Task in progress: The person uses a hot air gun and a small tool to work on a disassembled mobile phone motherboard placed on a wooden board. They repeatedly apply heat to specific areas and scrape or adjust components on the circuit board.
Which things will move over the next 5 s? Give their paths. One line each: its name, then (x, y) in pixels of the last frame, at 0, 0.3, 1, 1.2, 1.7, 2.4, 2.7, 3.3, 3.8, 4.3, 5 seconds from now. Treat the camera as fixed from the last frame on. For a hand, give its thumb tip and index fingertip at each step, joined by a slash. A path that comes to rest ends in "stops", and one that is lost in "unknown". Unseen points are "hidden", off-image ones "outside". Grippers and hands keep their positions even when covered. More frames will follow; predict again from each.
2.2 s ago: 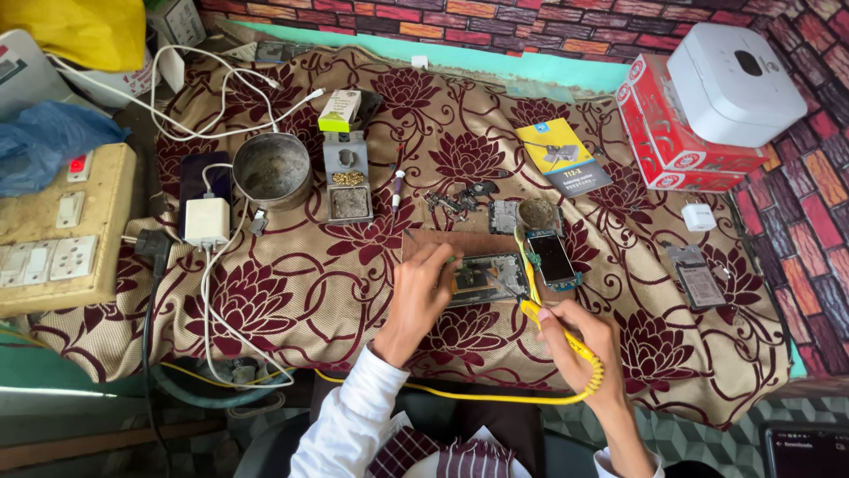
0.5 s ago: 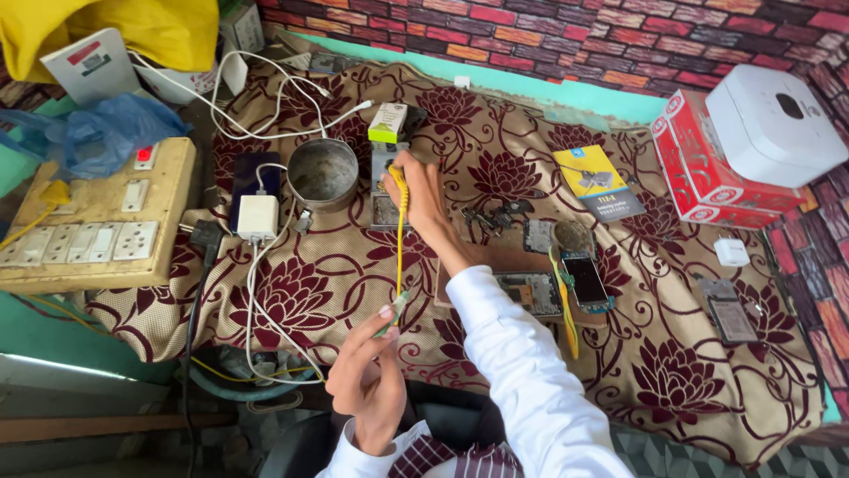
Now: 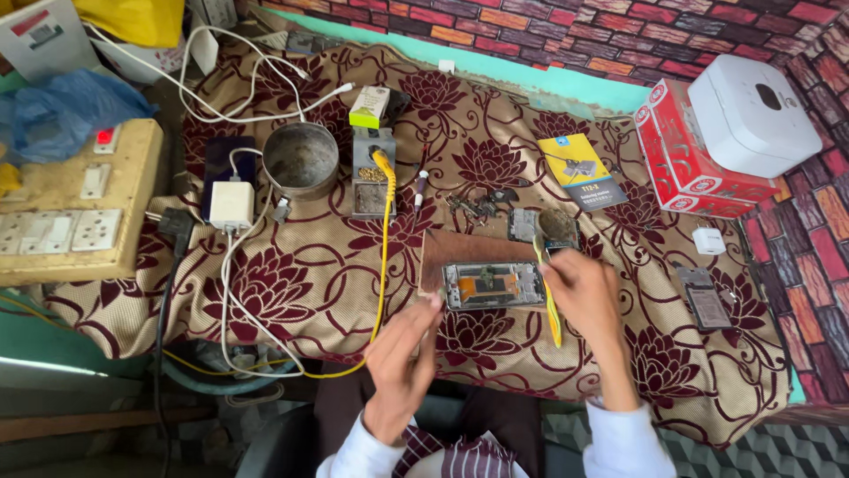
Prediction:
yellow toothbrush: (548, 289) (553, 287) (553, 285) (557, 285) (568, 282) (578, 273) (578, 271) (576, 268) (548, 287) (552, 325) (525, 339)
green and white screwdriver: (436, 299) (448, 262) (429, 247) stops
small green circuit board: (488, 279) (488, 279) (488, 279) (488, 279) (488, 279) (496, 280) (494, 280) (499, 256) (471, 281) (491, 289) (497, 293)
left hand: (432, 318)/(432, 306) (439, 279)/(447, 270) (486, 292)/(487, 273) (487, 294)/(487, 275) (493, 291)/(489, 274) (486, 282)/(500, 262) (485, 289)/(495, 262) (505, 271)/(509, 252) (473, 255)/(485, 274) (463, 237)/(523, 244) (461, 242)/(539, 269)
right hand: (543, 265)/(547, 263) (559, 309)/(569, 303) (553, 317)/(563, 295) (558, 316)/(569, 295) (578, 312)/(585, 292) (586, 306)/(594, 287) (585, 306)/(594, 286) (583, 308)/(573, 290) (558, 314)/(544, 322) (562, 346)/(555, 334) (543, 358)/(539, 341)

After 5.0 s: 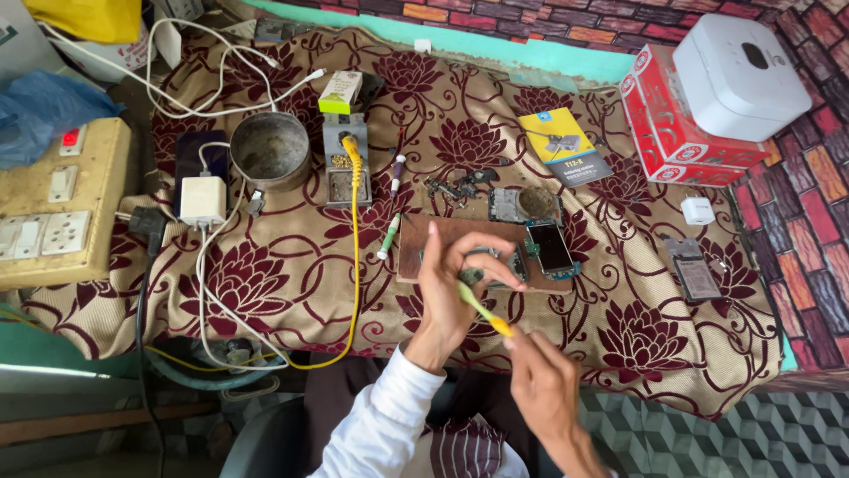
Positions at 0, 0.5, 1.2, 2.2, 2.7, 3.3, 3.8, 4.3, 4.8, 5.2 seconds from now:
yellow toothbrush: (499, 323) (529, 308) (523, 309) (493, 341) (538, 291) (510, 318) (533, 333) (530, 336) (523, 336) (517, 335)
small green circuit board: (471, 278) (476, 283) (472, 283) (472, 282) (499, 301) (489, 298) (480, 296) (481, 302) (482, 308) (475, 305)
left hand: (426, 227)/(507, 250) (426, 236)/(507, 255) (420, 241)/(498, 246) (435, 238)/(499, 256) (464, 249)/(535, 252) (474, 244)/(510, 258) (476, 244)/(525, 268) (496, 257)/(534, 298) (479, 247)/(535, 290) (464, 248)/(530, 288)
right hand: (520, 341)/(515, 323) (539, 335)/(537, 315) (534, 334)/(533, 317) (506, 359)/(508, 342) (501, 313)/(504, 301) (499, 324)/(511, 295) (551, 353)/(544, 329) (548, 349)/(545, 334) (547, 353)/(537, 329) (539, 350)/(534, 328)

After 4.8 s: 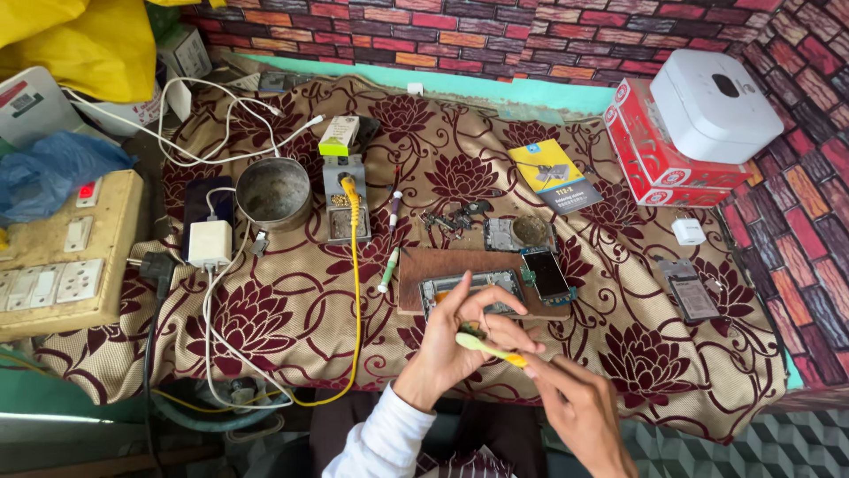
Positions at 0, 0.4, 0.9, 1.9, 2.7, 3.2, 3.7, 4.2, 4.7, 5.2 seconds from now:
yellow toothbrush: (513, 358) (507, 357) (529, 347) (507, 346) (505, 346) (549, 331) (497, 334) (550, 277) (528, 280) (491, 316)
small green circuit board: (470, 332) (463, 329) (455, 325) (438, 325) (445, 325) (447, 315) (461, 315) (500, 290) (493, 260) (486, 262)
left hand: (465, 273)/(520, 312) (451, 274)/(514, 310) (428, 266)/(499, 301) (411, 271)/(476, 300) (428, 263)/(491, 301) (421, 261)/(479, 269) (438, 269)/(497, 259) (496, 303)/(498, 300) (484, 268)/(483, 268) (477, 269)/(477, 269)
right hand: (537, 374)/(527, 351) (530, 372)/(523, 349) (548, 361)/(540, 340) (521, 357)/(515, 342) (526, 362)/(514, 347) (556, 346)/(542, 338) (488, 336)/(490, 322) (517, 308)/(508, 311) (532, 297)/(502, 299) (495, 339)/(469, 338)

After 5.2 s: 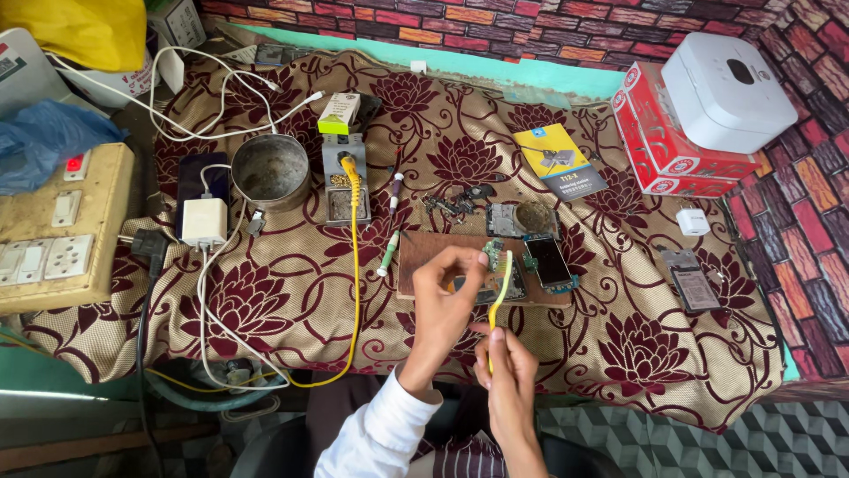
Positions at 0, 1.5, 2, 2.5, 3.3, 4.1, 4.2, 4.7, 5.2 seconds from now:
yellow toothbrush: (495, 308) (485, 310) (528, 307) (486, 322) (492, 312) (492, 307) (511, 308) (539, 290) (523, 286)
small green circuit board: (492, 254) (480, 268) (473, 270) (480, 268) (486, 276) (486, 285) (484, 280) (501, 301) (498, 303)
left hand: (483, 260)/(482, 261) (472, 269)/(472, 278) (468, 271)/(469, 286) (475, 271)/(476, 285) (483, 278)/(480, 293) (484, 290)/(477, 308) (478, 284)/(476, 303) (501, 307)/(499, 318) (500, 310)/(495, 307)
right hand: (498, 332)/(472, 330) (485, 340)/(467, 343) (523, 335)/(503, 323) (484, 349)/(468, 353) (491, 339)/(475, 352) (493, 329)/(480, 345) (510, 332)/(492, 323) (511, 311)/(503, 316) (508, 311)/(501, 312)

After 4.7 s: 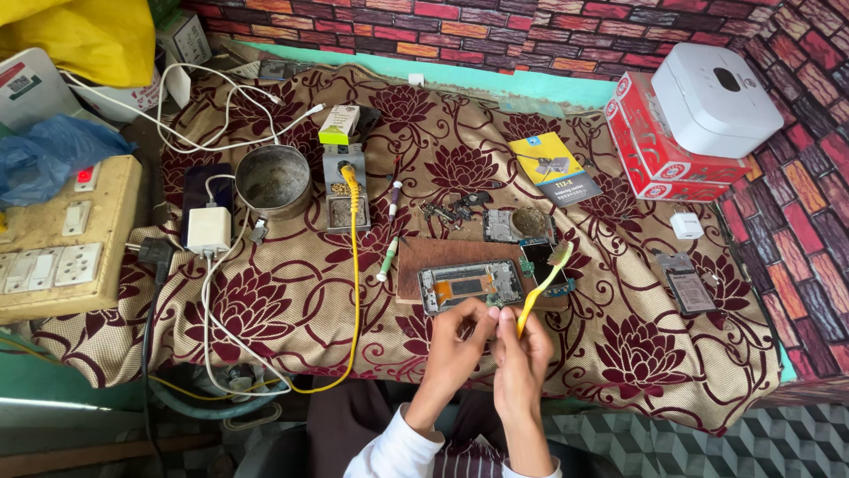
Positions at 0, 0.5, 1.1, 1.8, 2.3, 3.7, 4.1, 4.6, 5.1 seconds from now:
yellow toothbrush: (535, 293) (521, 289) (486, 313) (486, 329) (471, 337) (471, 337) (469, 330) (515, 308) (602, 268)
small green circuit board: (497, 304) (494, 306) (471, 279) (471, 286) (454, 276) (449, 280) (454, 284) (469, 296) (474, 287)
left hand: (497, 310)/(496, 321) (496, 313)/(491, 310) (475, 285)/(471, 280) (468, 296)/(464, 296) (457, 286)/(455, 285) (447, 279)/(451, 281) (454, 291)/(463, 296) (470, 301)/(467, 302) (477, 292)/(469, 281)
right hand: (507, 314)/(500, 319) (504, 314)/(498, 315) (481, 339)/(463, 329) (483, 348)/(467, 340) (469, 358)/(460, 377) (471, 360)/(470, 344) (469, 355)/(472, 336) (512, 329)/(511, 312) (607, 286)/(602, 280)

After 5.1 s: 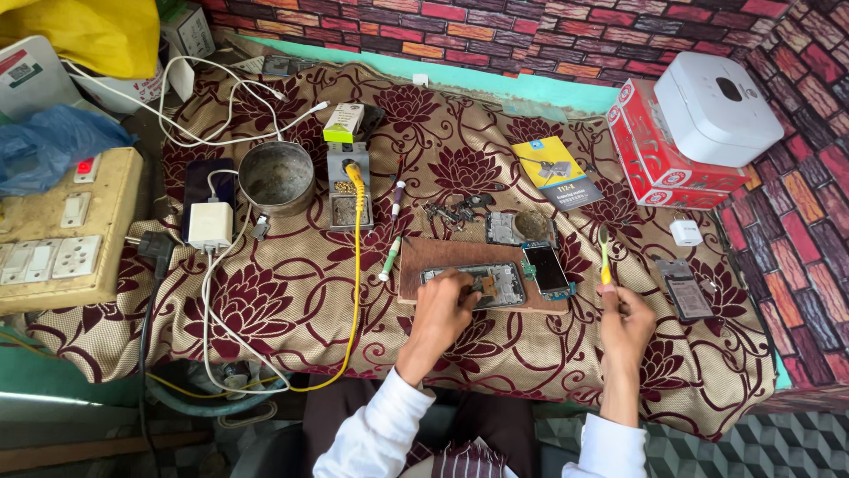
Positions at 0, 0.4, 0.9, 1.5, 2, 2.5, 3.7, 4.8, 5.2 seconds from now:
yellow soldering iron: (354, 173) (354, 173) (354, 173) (354, 173) (349, 179) (346, 177) (573, 314) (578, 326) (593, 320)
yellow toothbrush: (606, 272) (584, 281) (579, 285) (558, 309) stops
green and white screwdriver: (391, 256) (391, 256) (391, 256) (391, 256) (391, 256) (391, 256) (390, 251) (420, 273) (473, 295)
left hand: (477, 293)/(469, 282) (471, 291)/(470, 276) (455, 291)/(464, 279) (449, 290)/(446, 287) (352, 307)/(358, 323) (298, 351)/(333, 346) (389, 274)/(389, 273) (414, 295)/(420, 275) (472, 307)/(455, 281)
right hand: (606, 289)/(602, 283) (592, 299)/(589, 294) (585, 299)/(586, 292) (505, 245)/(502, 241) (343, 192)/(346, 170) (347, 176)/(348, 175) (626, 317)/(600, 310) (621, 329)/(603, 331) (643, 323)/(623, 327)

